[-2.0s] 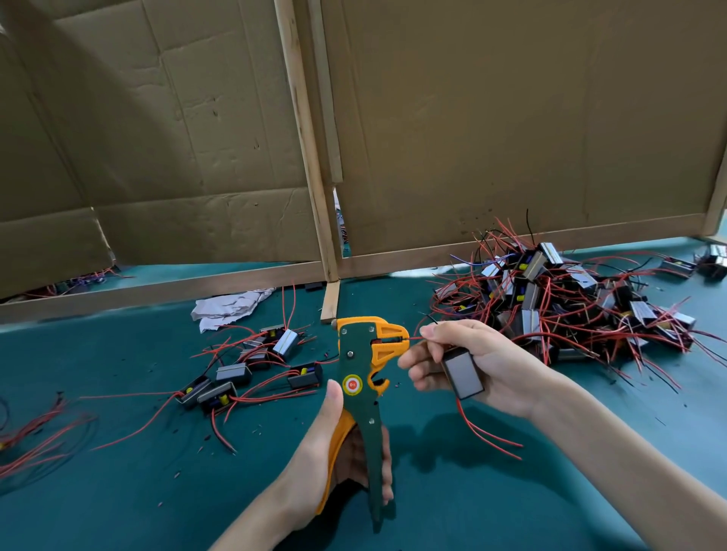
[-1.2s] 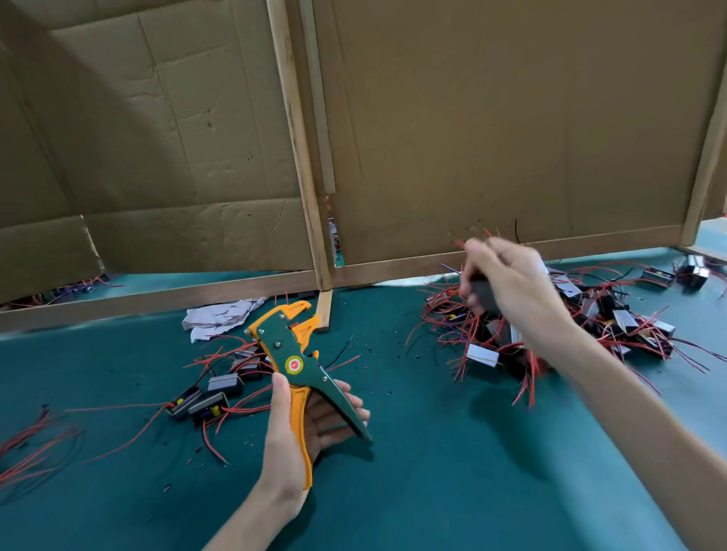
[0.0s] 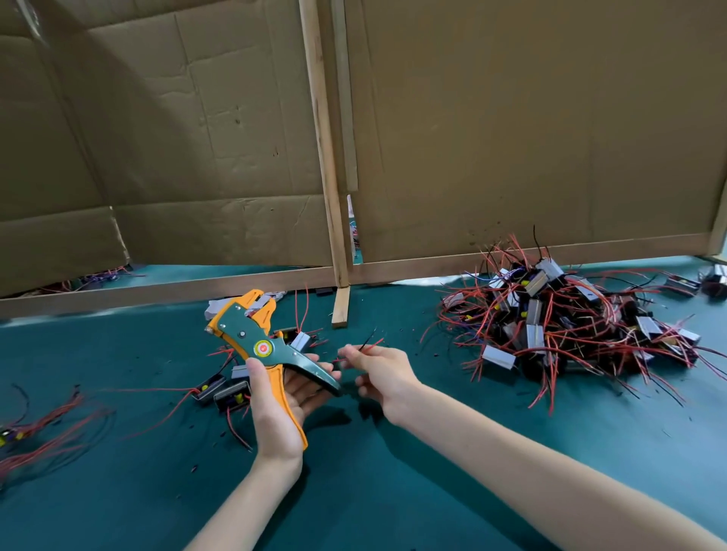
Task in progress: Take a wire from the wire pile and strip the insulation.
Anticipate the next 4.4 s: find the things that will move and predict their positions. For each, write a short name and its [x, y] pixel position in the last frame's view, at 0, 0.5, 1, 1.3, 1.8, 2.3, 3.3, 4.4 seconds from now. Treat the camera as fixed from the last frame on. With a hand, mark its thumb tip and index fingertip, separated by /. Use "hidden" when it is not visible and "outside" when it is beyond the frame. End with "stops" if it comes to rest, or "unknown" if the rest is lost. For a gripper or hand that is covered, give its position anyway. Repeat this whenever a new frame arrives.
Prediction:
green and orange wire stripper: [265, 351] [302, 353] [341, 362] [335, 359] [337, 360] [360, 373] [364, 373] [368, 379]
black module with red wires: [361, 369] [457, 367] [444, 432] [447, 426] [430, 437] [462, 424] [460, 416] [453, 411]
left hand: [258, 358]/[320, 360] [296, 360]/[354, 376] [326, 365]/[385, 406] [323, 362]/[384, 400] [323, 361]/[386, 401] [344, 367]/[401, 431] [350, 369]/[407, 431] [355, 386]/[395, 451]
right hand: [344, 350]/[338, 353] [427, 309]/[415, 319] [407, 373]/[395, 385] [411, 365]/[394, 374] [412, 374]/[405, 379] [430, 341]/[450, 360] [422, 334]/[430, 357] [425, 331]/[439, 357]

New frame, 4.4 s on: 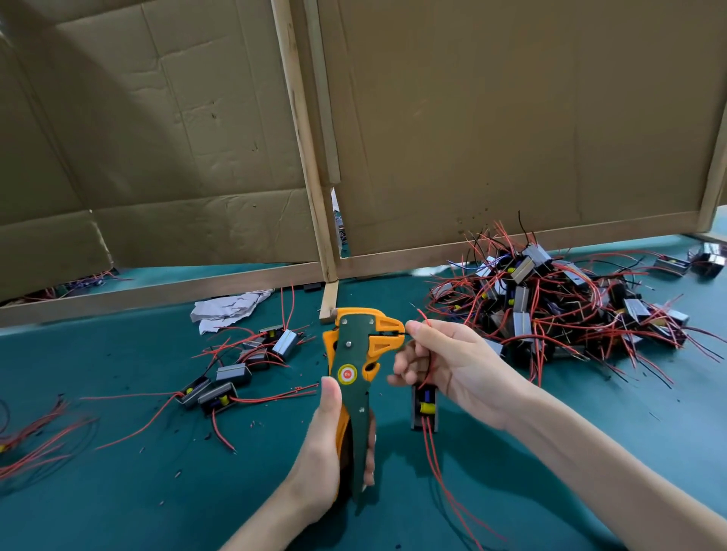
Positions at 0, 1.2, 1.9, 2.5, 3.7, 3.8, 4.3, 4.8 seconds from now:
green and orange wire stripper: [349, 376] [287, 349] [252, 350] [264, 349] [337, 368] [341, 370] [350, 374] [346, 379]
black module with red wires: [425, 407] [472, 267] stops
black module with red wires: [285, 343] hidden [345, 333] [390, 372] [424, 376] [421, 378] [423, 382] [430, 386]
left hand: [333, 384]/[379, 447] [277, 355]/[341, 369] [243, 353]/[303, 356] [255, 358]/[316, 362] [326, 361]/[379, 422] [322, 367]/[382, 426] [332, 364]/[389, 425] [325, 377]/[370, 442]
right hand: [407, 324]/[421, 350] [435, 219]/[448, 182] [360, 337]/[349, 330] [386, 358]/[377, 361] [402, 327]/[410, 346] [401, 329]/[408, 349] [403, 332]/[414, 352] [401, 333]/[418, 351]

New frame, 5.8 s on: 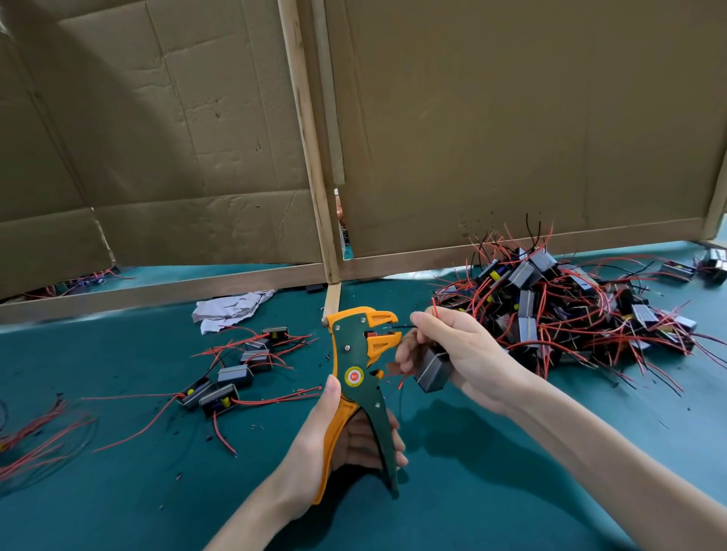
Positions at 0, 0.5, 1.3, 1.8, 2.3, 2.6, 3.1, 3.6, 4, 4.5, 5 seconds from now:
green and orange wire stripper: [357, 378] [356, 381] [316, 360] [304, 357] [263, 357] [229, 357] [235, 356] [231, 357] [238, 354] stops
black module with red wires: [434, 369] [434, 373] [472, 272] [495, 264] [509, 260] stops
black module with red wires: [277, 336] [277, 336] hidden hidden hidden hidden hidden [350, 330] [360, 304] [368, 337] [360, 318]
black module with red wires: hidden hidden hidden hidden hidden hidden hidden hidden [353, 319] [347, 363] [347, 363]
left hand: [336, 378]/[397, 432] [339, 379]/[394, 439] [302, 365]/[370, 393] [290, 364]/[356, 384] [250, 360]/[314, 356] [215, 366]/[258, 347] [222, 366]/[267, 348] [218, 366]/[265, 352] [225, 364]/[275, 353] stops
right hand: [412, 316]/[425, 339] [411, 320]/[422, 338] [468, 206]/[464, 237] [467, 270]/[488, 240] [307, 352]/[300, 317] [258, 348]/[230, 332] [264, 351]/[266, 358] [325, 338]/[305, 313] [367, 313]/[362, 291] [375, 337]/[364, 327] [359, 313]/[366, 299]

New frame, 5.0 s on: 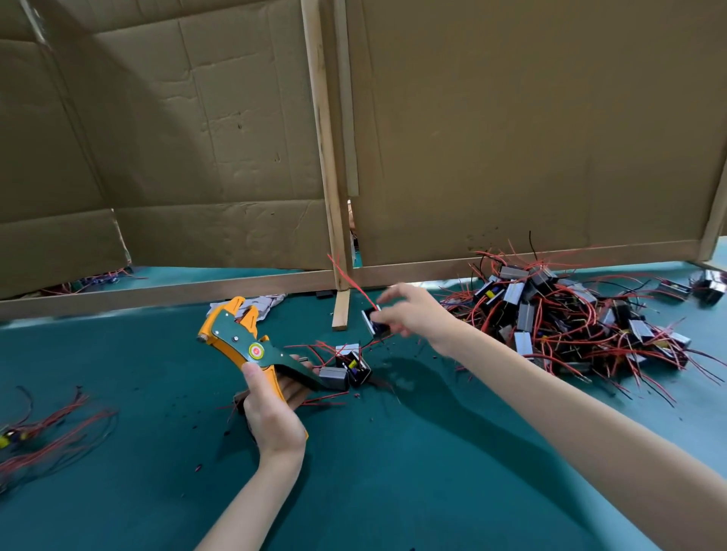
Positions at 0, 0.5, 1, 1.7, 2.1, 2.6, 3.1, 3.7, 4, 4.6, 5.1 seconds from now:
green and orange wire stripper: [258, 353] [305, 352] [321, 358] [382, 388] [383, 385] [383, 382] [385, 385] [389, 390] [375, 385] [293, 354] [263, 351]
black module with red wires: [377, 323] [415, 387] [434, 379] [475, 385] [470, 386] [461, 384] [454, 369] [453, 376] [447, 379] [497, 315] [536, 265]
left hand: [248, 362]/[288, 351] [296, 363]/[347, 367] [311, 367]/[361, 381] [361, 379]/[419, 443] unknown
right hand: [372, 319]/[378, 306] [446, 362]/[427, 360] [423, 365]/[413, 367] [451, 350]/[477, 365] [442, 352]/[477, 367] [435, 335]/[459, 362] [443, 330]/[445, 341] [435, 332]/[442, 349] [431, 333]/[443, 352] [501, 237]/[511, 245] [374, 367]/[379, 341]

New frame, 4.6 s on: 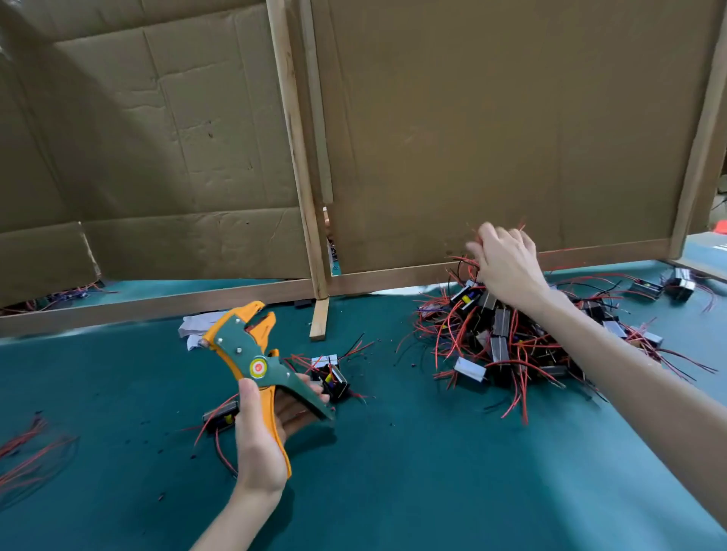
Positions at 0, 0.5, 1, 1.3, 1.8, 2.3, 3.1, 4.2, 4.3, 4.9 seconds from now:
green and orange wire stripper: [261, 370] [232, 368] [246, 368] [267, 370] [271, 369] [314, 378] [351, 401] [350, 400] [350, 401] [338, 398]
black module with red wires: [470, 323] [508, 271] stops
black module with red wires: [333, 382] [333, 382] [385, 358] [401, 381] [427, 380] [412, 413] [441, 413] [434, 393] [434, 395] [427, 403]
left hand: [250, 380]/[308, 380] [223, 377]/[281, 373] [239, 376]/[291, 376] [257, 377]/[320, 390] [261, 374]/[328, 392] [298, 382]/[361, 418] [331, 397]/[394, 466] [330, 398]/[397, 459] [332, 399]/[398, 462] [326, 404]/[372, 472]
right hand: [475, 242]/[485, 250] [349, 379]/[355, 352] [387, 347]/[378, 354] [398, 358]/[398, 359] [417, 346]/[411, 348] [405, 367]/[404, 371] [403, 353]/[434, 381] [407, 339]/[423, 357] [404, 343]/[422, 360] [398, 345]/[416, 364]

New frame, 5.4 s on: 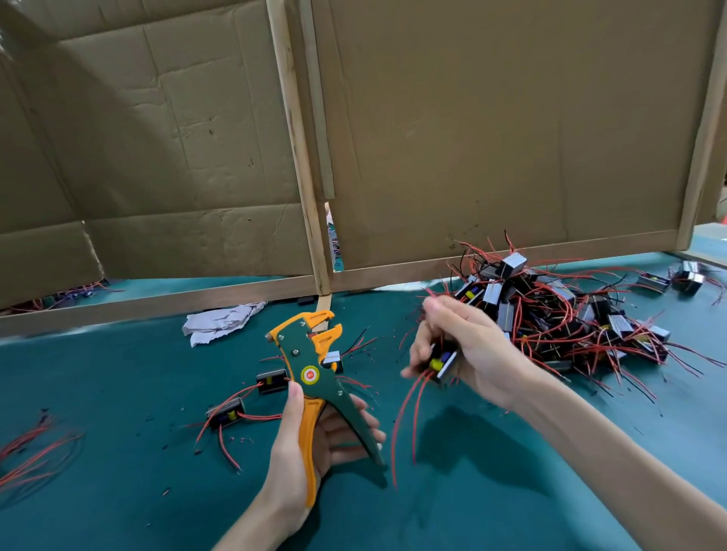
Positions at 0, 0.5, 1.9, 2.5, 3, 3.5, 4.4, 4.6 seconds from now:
green and orange wire stripper: [312, 377] [272, 367] [272, 366] [288, 366] [306, 378] [328, 393] [335, 393] [334, 394]
black module with red wires: [442, 360] hidden [531, 260] stops
black module with red wires: [332, 361] [332, 361] [361, 318] [402, 396] [411, 404] [406, 408] [411, 396] [410, 396]
left hand: [301, 384]/[370, 414] [262, 374]/[329, 388] [263, 375]/[323, 383] [276, 370]/[343, 396] unknown
right hand: [420, 301]/[428, 323] [543, 240]/[576, 235] [377, 298]/[378, 295] [382, 354]/[387, 368] [399, 346]/[414, 361] [393, 346]/[408, 357] [388, 337]/[382, 344] [388, 338]/[396, 355]

